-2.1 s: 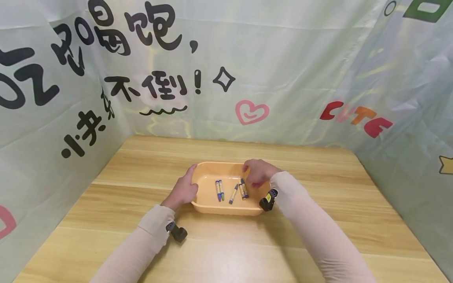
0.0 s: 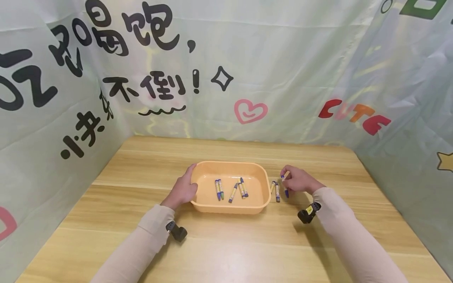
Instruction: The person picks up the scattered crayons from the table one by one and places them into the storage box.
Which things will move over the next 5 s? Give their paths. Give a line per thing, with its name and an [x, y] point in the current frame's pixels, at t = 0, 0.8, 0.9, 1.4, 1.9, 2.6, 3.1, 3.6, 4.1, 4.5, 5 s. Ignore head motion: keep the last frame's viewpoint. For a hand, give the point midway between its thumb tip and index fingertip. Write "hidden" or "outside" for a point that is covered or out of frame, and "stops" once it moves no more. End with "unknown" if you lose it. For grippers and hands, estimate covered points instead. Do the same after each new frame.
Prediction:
purple crayon with yellow wrapper: [285, 186] [273, 173] [270, 172] [256, 172] [250, 178] [250, 185] stops
right hand: [287, 181] [274, 168] [271, 167] [256, 165] [249, 172] [254, 162] [274, 173] [284, 191] [283, 193] [286, 192] [283, 187]

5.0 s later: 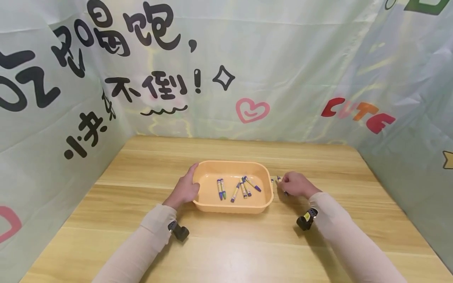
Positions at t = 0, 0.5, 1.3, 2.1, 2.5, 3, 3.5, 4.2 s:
gray crayon with yellow wrapper: [282, 186] [278, 171] [249, 170] [230, 184] stops
light blue crayon with yellow wrapper: [273, 186] [273, 186] [273, 186] [273, 186] [273, 186] [273, 186] [273, 186] [287, 186]
right hand: [286, 187] [278, 171] [251, 169] [242, 172] [256, 164] [282, 168] [280, 185] [288, 186]

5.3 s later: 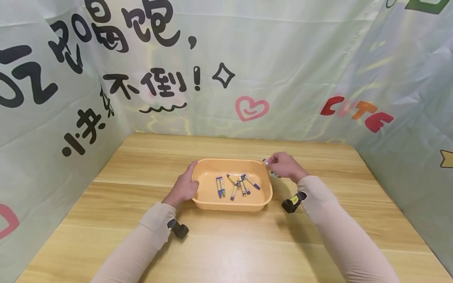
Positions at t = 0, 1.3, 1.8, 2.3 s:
light blue crayon with yellow wrapper: [270, 168] [241, 184] stops
right hand: [271, 167] [261, 164] [272, 170] [265, 179]

